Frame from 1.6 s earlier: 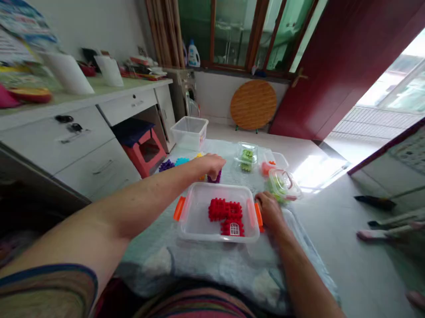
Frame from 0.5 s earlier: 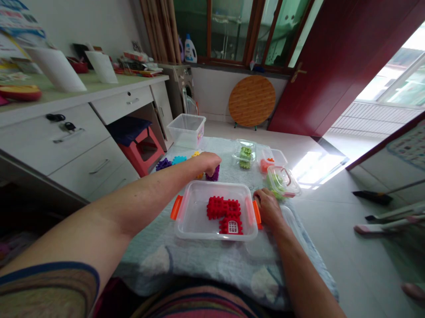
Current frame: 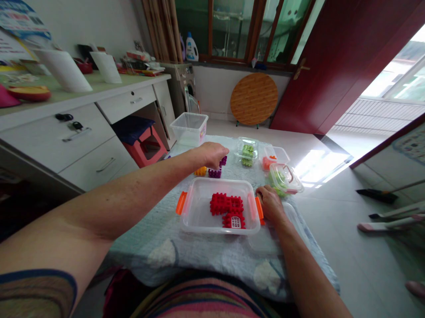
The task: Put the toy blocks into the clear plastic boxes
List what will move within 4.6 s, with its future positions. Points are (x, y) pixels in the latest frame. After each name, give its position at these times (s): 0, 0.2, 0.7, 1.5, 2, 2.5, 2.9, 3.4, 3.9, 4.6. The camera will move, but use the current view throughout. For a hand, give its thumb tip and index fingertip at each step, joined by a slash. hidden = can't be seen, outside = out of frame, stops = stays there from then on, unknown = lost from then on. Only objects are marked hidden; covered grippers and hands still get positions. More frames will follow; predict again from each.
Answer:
stack of purple waffle blocks: (222, 161) (218, 167) (218, 167) (218, 211) (211, 219) (206, 219) (210, 221) (214, 219) stops
left hand: (216, 167)/(222, 160) (212, 174)/(218, 168) (212, 172)/(218, 167) (208, 216)/(219, 207) (204, 225)/(215, 218) (199, 217)/(212, 213) (198, 222)/(211, 212) (201, 221)/(212, 218) (200, 224)/(210, 223) (202, 217)/(203, 223)

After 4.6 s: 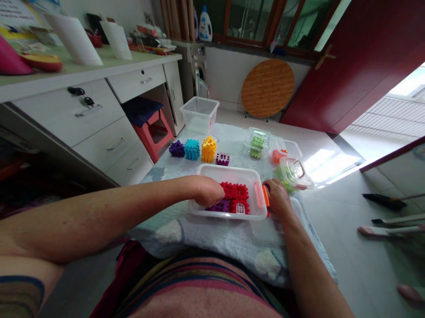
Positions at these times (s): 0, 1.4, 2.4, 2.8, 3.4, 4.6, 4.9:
left hand: (210, 202)/(210, 208) (212, 196)/(211, 206) (212, 204)/(207, 212) (220, 164)/(226, 169) (218, 166)/(227, 161) stops

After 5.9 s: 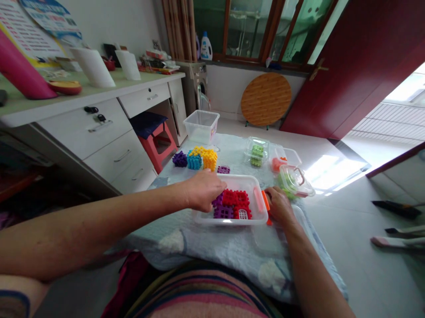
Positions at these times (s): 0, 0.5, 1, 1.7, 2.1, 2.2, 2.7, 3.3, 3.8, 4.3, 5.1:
stack of purple waffle blocks: (218, 200) (217, 201) (216, 195) (212, 192) stops
stack of purple waffle blocks: (224, 170) (224, 170) (224, 170) (224, 170) (225, 171) (224, 171) (226, 172) (219, 201) (215, 210) (213, 209) (209, 205)
left hand: (212, 203)/(217, 195) (213, 199)/(216, 196) (205, 205)/(209, 210) (226, 163)/(234, 162) (220, 174)/(225, 175) (220, 176)/(224, 176) (225, 176)/(228, 173) (213, 204)/(221, 194) (208, 214)/(215, 205) (202, 213)/(217, 210) (192, 188)/(192, 187)

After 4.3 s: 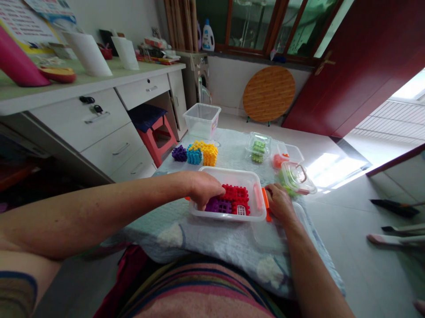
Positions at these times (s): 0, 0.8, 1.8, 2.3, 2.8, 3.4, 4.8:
clear lid with orange handle: (279, 226) (279, 226) (282, 230) (308, 235) (281, 203) (227, 191) (231, 194)
left hand: (201, 209)/(216, 206) (191, 183)/(191, 182) (199, 179)/(199, 174) (196, 177)/(200, 174) (197, 185)/(202, 178) (197, 187)/(203, 178) (203, 183)/(206, 180)

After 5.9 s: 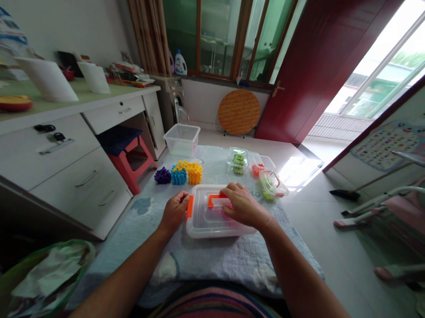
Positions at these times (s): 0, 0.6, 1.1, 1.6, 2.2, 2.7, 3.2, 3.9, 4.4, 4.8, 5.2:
clear plastic box with orange latches: (221, 216) (223, 213) (233, 179) (218, 152) (214, 148) (213, 156) stops
clear lid with orange handle: (221, 208) (223, 205) (234, 169) (221, 141) (215, 137) (213, 146) stops
left hand: (193, 197)/(192, 202) (194, 199)/(194, 202) (194, 197)/(191, 204) (193, 198)/(191, 204) (193, 198)/(192, 205) (193, 198)/(192, 205) (194, 198)/(192, 205) (183, 148)/(180, 149) (181, 133)/(178, 137) (176, 135)/(177, 139) (179, 134)/(179, 135)
right hand: (225, 206)/(219, 199) (231, 197)/(230, 199) (239, 164)/(238, 165) (231, 141)/(228, 139) (220, 135)/(221, 129) (216, 146)/(217, 139) (222, 158)/(221, 152) (226, 191)/(223, 191) stops

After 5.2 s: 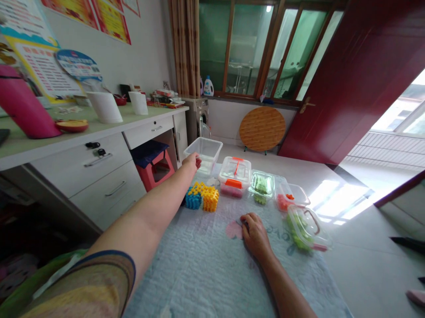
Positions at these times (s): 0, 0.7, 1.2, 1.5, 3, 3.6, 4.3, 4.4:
large clear plastic tub: (203, 156) (218, 227) (235, 259) (230, 248) (242, 251) (251, 244) stops
left hand: (199, 153)/(199, 155) (171, 228)/(169, 224) (205, 300)/(204, 300) (180, 275)/(174, 274) (221, 279)/(203, 259) (199, 241)/(200, 221) (198, 198)/(208, 184) (200, 198)/(209, 187)

